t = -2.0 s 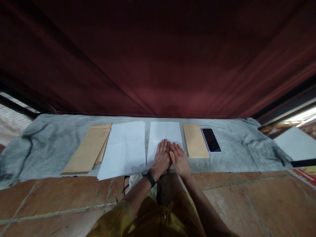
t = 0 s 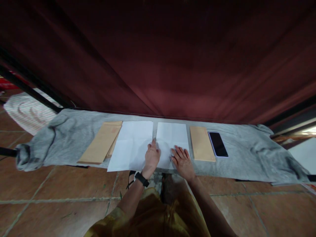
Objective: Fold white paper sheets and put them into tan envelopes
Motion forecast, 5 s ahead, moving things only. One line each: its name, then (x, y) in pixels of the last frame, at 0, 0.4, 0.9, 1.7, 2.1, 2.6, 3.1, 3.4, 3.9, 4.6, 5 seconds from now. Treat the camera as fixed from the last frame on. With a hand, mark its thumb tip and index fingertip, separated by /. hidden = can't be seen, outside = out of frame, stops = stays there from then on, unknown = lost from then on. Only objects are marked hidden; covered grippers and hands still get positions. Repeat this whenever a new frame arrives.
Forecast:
white paper sheet: (172, 144) (171, 145) (171, 144) (171, 143) (171, 144) (172, 144) (171, 146) (172, 151) (173, 158) (172, 155) (173, 148)
left hand: (156, 150)/(154, 141) (155, 153)/(157, 144) (155, 151)/(158, 145) (169, 152)/(165, 143) (167, 170)/(168, 155) (163, 168)/(167, 160) (159, 170)/(166, 167) (157, 173)/(164, 172) (158, 177)/(163, 175) (154, 160)/(158, 154) (156, 154)/(156, 151)
right hand: (173, 159)/(171, 151) (174, 162)/(172, 154) (176, 156)/(175, 148) (180, 153)/(180, 145) (180, 173)/(180, 160) (186, 172)/(181, 161) (192, 174)/(186, 162) (194, 173)/(190, 161) (190, 169)/(187, 159) (191, 163)/(186, 161) (190, 158)/(189, 155)

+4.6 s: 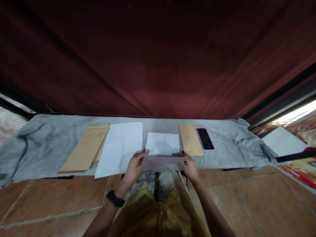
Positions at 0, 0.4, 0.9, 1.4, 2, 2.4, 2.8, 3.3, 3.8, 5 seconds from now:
white paper sheet: (163, 153) (164, 146) (163, 143) (163, 145) stops
left hand: (145, 161)/(149, 154) (147, 155)/(147, 151) (148, 152)/(146, 145) (148, 152)/(146, 145) (148, 153)/(146, 144) (159, 159)/(160, 153) (165, 168)/(164, 157) (164, 170)/(160, 158) (159, 168)/(153, 158) (149, 152)/(148, 152)
right hand: (182, 160)/(177, 158) (180, 155)/(179, 152) (180, 154)/(181, 147) (179, 155)/(179, 149) (164, 162)/(163, 154) (165, 163)/(163, 154) (167, 164)/(164, 155) (173, 166)/(171, 156) (179, 167)/(178, 157) (180, 167)/(179, 157)

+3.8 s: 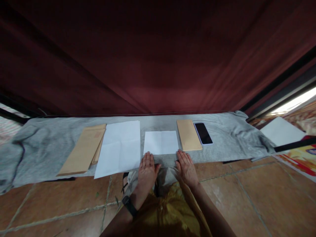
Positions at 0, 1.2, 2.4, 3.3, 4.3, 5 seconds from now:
white paper sheet: (161, 143) (160, 143) (157, 149) (160, 151) stops
left hand: (158, 164)/(152, 155) (147, 150)/(146, 150) (165, 165)/(160, 161) (153, 167)/(148, 162) (172, 157)/(174, 151) (152, 157)/(157, 151)

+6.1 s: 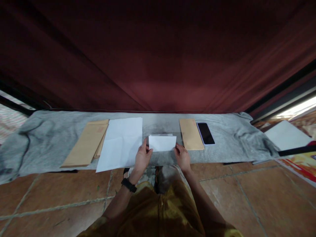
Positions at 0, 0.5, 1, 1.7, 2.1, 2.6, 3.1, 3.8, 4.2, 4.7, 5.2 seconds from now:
left hand: (151, 150)/(147, 139) (151, 148)/(146, 139) (152, 148)/(146, 138) (151, 148)/(147, 138) (151, 148)/(147, 139) (151, 148)/(150, 142) (169, 163)/(168, 152) (164, 164)/(167, 153) (161, 163)/(160, 152) (160, 163)/(155, 152) (167, 163)/(165, 152)
right hand: (175, 149)/(174, 145) (175, 148)/(175, 143) (175, 147)/(175, 143) (174, 148)/(174, 143) (174, 148)/(173, 143) (174, 148)/(173, 143) (174, 148)/(173, 143) (165, 157)/(163, 149) (166, 159)/(165, 150) (172, 159)/(172, 150) (172, 159)/(171, 150)

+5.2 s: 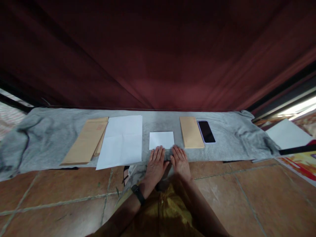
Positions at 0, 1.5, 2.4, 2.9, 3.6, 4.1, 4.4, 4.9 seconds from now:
left hand: (166, 161)/(165, 150) (165, 161)/(165, 151) (160, 160)/(157, 150) (166, 160)/(166, 150) (164, 163)/(163, 150) (166, 164)/(165, 150) (166, 164)/(164, 151) (163, 165)/(160, 151)
right hand: (172, 158)/(171, 149) (166, 150)/(164, 143) (170, 157)/(168, 148) (169, 157)/(167, 149) (171, 158)/(169, 149) (168, 158)/(166, 150) (171, 158)/(170, 149) (173, 158)/(171, 149)

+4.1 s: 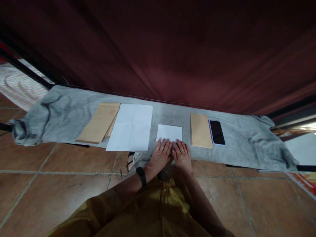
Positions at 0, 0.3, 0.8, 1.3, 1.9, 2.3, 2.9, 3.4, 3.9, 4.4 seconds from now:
white paper sheet: (169, 134) (170, 134) (169, 133) (169, 134) (169, 134) (170, 135) (175, 130) (176, 133) stops
left hand: (171, 157)/(172, 144) (171, 157)/(171, 144) (168, 157)/(167, 143) (169, 154)/(169, 142) (169, 156)/(169, 143) (169, 157)/(169, 143) (164, 154)/(170, 145) (161, 154)/(165, 143) (168, 157)/(169, 145) (167, 157)/(169, 145)
right hand: (174, 152)/(173, 143) (177, 152)/(177, 143) (179, 153)/(178, 143) (179, 144)/(177, 139) (177, 131)/(176, 125) (180, 130)/(178, 129) (184, 134)/(184, 135) (183, 140)/(183, 140) (182, 140)/(181, 139) (178, 141)/(177, 136)

